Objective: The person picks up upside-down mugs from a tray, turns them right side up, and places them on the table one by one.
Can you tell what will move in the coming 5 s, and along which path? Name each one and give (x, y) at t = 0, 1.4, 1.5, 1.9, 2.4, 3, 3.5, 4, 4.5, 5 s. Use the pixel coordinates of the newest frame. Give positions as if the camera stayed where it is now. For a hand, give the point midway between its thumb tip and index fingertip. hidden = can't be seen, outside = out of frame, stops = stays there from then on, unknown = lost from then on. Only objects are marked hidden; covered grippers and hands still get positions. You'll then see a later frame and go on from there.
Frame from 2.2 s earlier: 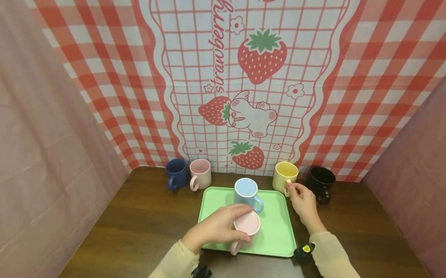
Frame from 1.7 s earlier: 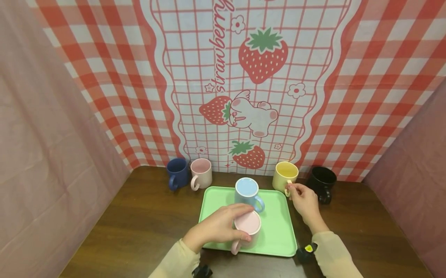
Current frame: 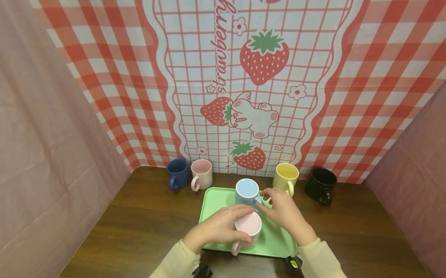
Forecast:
light blue mug: (247, 194) (247, 194) (247, 194) (247, 194) (248, 194) (249, 195) (253, 195) (261, 191) (260, 186) (264, 182)
right hand: (262, 200) (261, 201) (261, 201) (260, 201) (261, 203) (265, 201) (270, 200) (281, 192) (282, 187) (286, 182)

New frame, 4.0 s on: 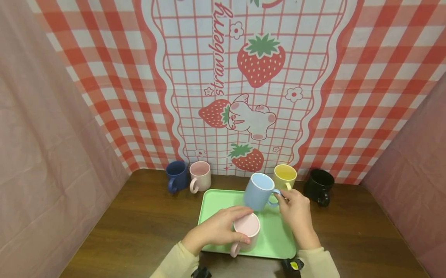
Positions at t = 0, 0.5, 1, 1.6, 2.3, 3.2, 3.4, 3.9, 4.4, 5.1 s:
light blue mug: (259, 192) (258, 187) (262, 183) (263, 180) (271, 175) (278, 177) (286, 180) (286, 181) (272, 183) (256, 184)
right hand: (279, 193) (279, 188) (284, 183) (283, 183) (274, 189) (271, 193) (272, 193) (271, 194) (260, 197) (253, 202)

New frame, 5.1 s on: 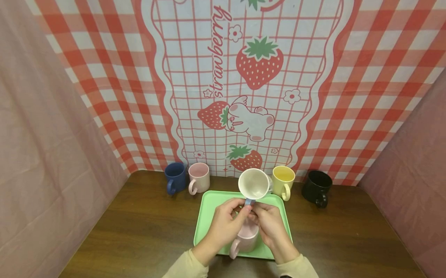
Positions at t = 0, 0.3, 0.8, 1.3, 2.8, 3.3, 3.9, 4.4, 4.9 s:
light blue mug: (254, 185) (252, 186) (250, 184) (253, 184) (233, 176) (228, 175) stops
left hand: (255, 204) (254, 207) (252, 206) (252, 205) (232, 191) (228, 190) (224, 189) (225, 185) (227, 184)
right hand: (252, 203) (250, 206) (248, 206) (249, 207) (251, 225) stops

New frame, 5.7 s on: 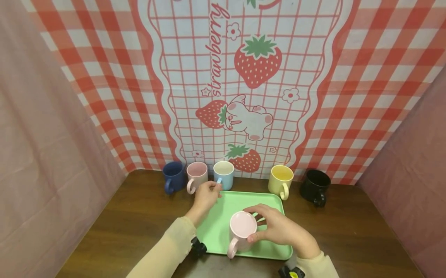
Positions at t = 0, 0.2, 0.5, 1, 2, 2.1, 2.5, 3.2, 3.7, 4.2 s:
pink mug: (242, 231) (243, 231) (242, 229) (242, 223) (241, 216) (241, 216) (238, 216) (236, 207) (237, 194) (236, 181)
left hand: (224, 185) (219, 189) (220, 199) (228, 224) (230, 223) (229, 222) (222, 217) (222, 195) (229, 197) (242, 196)
right hand: (249, 225) (250, 224) (249, 221) (249, 216) (249, 210) (249, 210) (250, 210) (256, 203) (258, 203) (253, 203)

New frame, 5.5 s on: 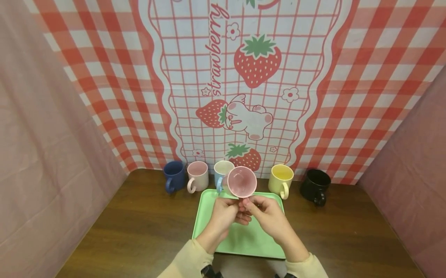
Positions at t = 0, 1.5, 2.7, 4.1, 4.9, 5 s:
pink mug: (242, 182) (240, 187) (243, 186) (251, 180) (257, 174) (257, 173)
left hand: (252, 203) (257, 208) (258, 210) (237, 206) (212, 212) (211, 213)
right hand: (245, 202) (250, 202) (254, 199) (261, 193) (263, 183) (262, 181)

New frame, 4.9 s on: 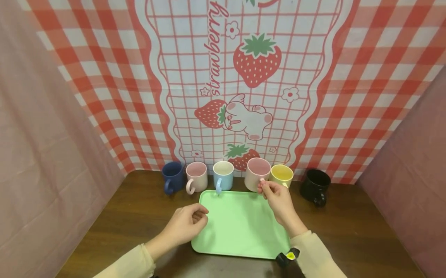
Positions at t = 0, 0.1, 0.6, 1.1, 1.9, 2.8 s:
left hand: (212, 214) (210, 214) (199, 213) (201, 216) (202, 207) unknown
right hand: (263, 183) (262, 182) (259, 182) (257, 184) (278, 203) unknown

